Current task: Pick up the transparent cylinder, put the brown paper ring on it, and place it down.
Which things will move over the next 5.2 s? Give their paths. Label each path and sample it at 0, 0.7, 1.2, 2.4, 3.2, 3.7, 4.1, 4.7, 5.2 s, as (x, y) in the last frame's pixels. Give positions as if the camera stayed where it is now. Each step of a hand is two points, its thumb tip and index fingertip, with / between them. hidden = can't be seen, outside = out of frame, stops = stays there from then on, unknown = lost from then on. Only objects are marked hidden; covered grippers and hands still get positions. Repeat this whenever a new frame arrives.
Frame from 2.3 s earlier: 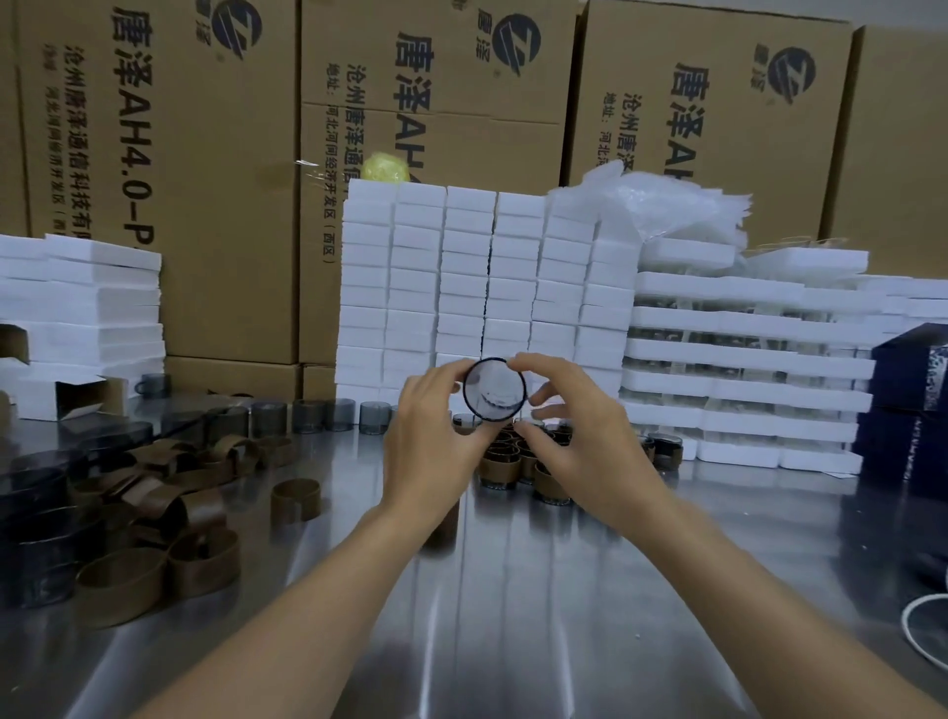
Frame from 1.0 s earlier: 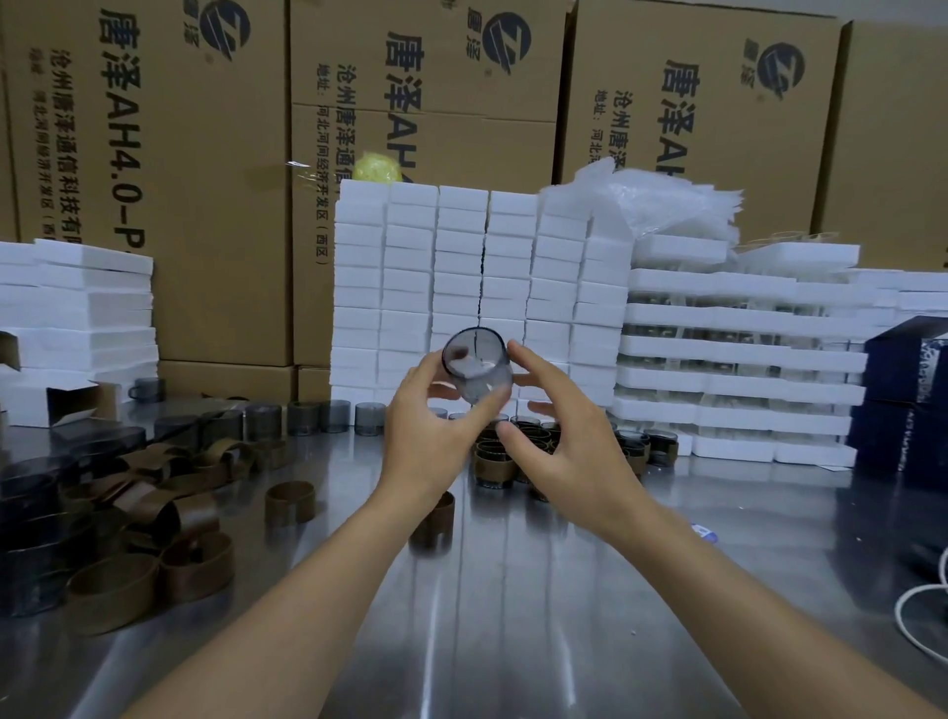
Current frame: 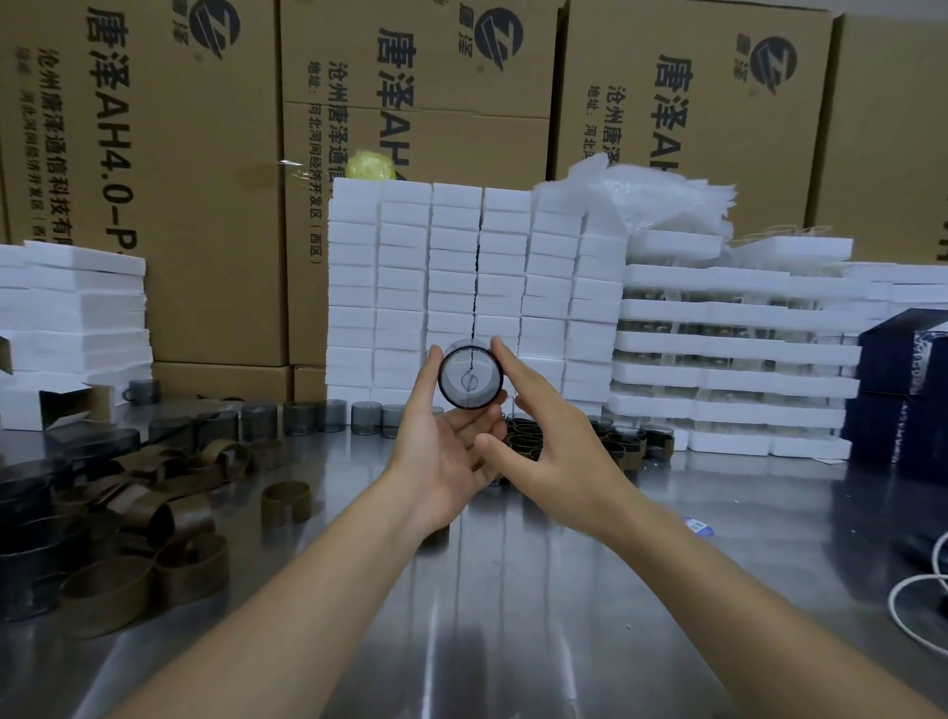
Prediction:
transparent gray cylinder: (470, 377) (519, 407) (495, 434) (511, 461) (533, 514) (520, 475) (523, 448) (546, 434) (540, 428)
brown paper ring: (436, 532) (436, 532) (436, 532) hidden (467, 505) (492, 523) (492, 467) (505, 456) (502, 447)
left hand: (448, 350)/(509, 402) (518, 381)/(556, 423) (535, 439)/(530, 436) (488, 422)/(507, 457) (487, 522)/(481, 479) (506, 544)/(494, 490) (515, 496)/(498, 452) (523, 474)/(528, 422) (494, 421)/(515, 419)
right hand: (482, 439)/(492, 338) (500, 396)/(505, 356) (488, 472)/(473, 403) (482, 486)/(492, 473) (507, 535)/(532, 482) (506, 505)/(494, 453) (496, 464)/(508, 426) (496, 441)/(535, 413) (492, 444)/(531, 406)

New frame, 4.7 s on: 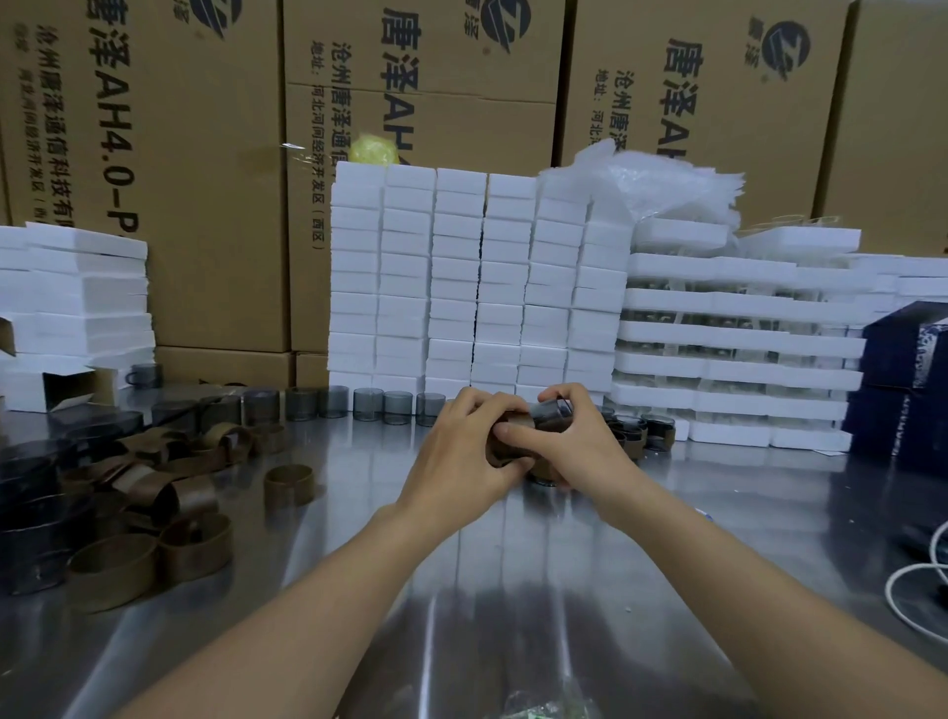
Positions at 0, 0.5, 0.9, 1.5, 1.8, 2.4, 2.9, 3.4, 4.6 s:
transparent gray cylinder: (548, 420) (543, 414) (543, 420) (535, 422) (539, 423) (540, 418) (539, 418) (539, 418) (527, 420)
left hand: (525, 459)/(530, 408) (496, 407)/(517, 405) (520, 429)/(514, 406) (496, 403)/(503, 416) (518, 419)/(508, 413) (504, 391)/(508, 422) (499, 387)/(516, 428) (498, 387)/(515, 435) (517, 397)/(525, 436)
right hand: (498, 426)/(537, 399) (494, 429)/(533, 392) (501, 450)/(530, 399) (487, 447)/(523, 401) (487, 453)/(523, 403) (495, 436)/(526, 399) (492, 434)/(522, 405) (494, 434)/(522, 406) (487, 437)/(508, 404)

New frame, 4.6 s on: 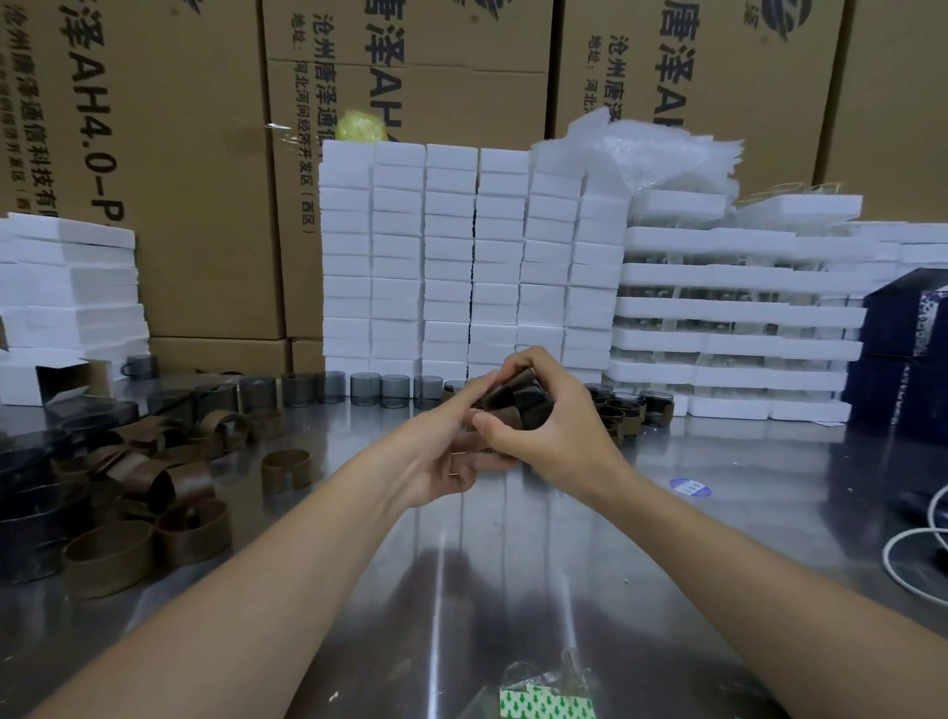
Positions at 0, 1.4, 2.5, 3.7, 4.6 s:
transparent gray cylinder: (521, 397) (502, 380) (513, 380) (484, 390) (654, 418)
brown paper ring: (507, 408) (497, 394) (515, 383) (484, 390) (654, 421)
left hand: (512, 374)/(520, 413) (484, 361)/(509, 360) (522, 353)/(521, 361) (464, 360)/(522, 381) (528, 499)/(518, 477)
right hand: (481, 415)/(502, 381) (515, 376)/(510, 359) (489, 395)/(514, 354) (497, 419)/(488, 349) (640, 434)/(668, 429)

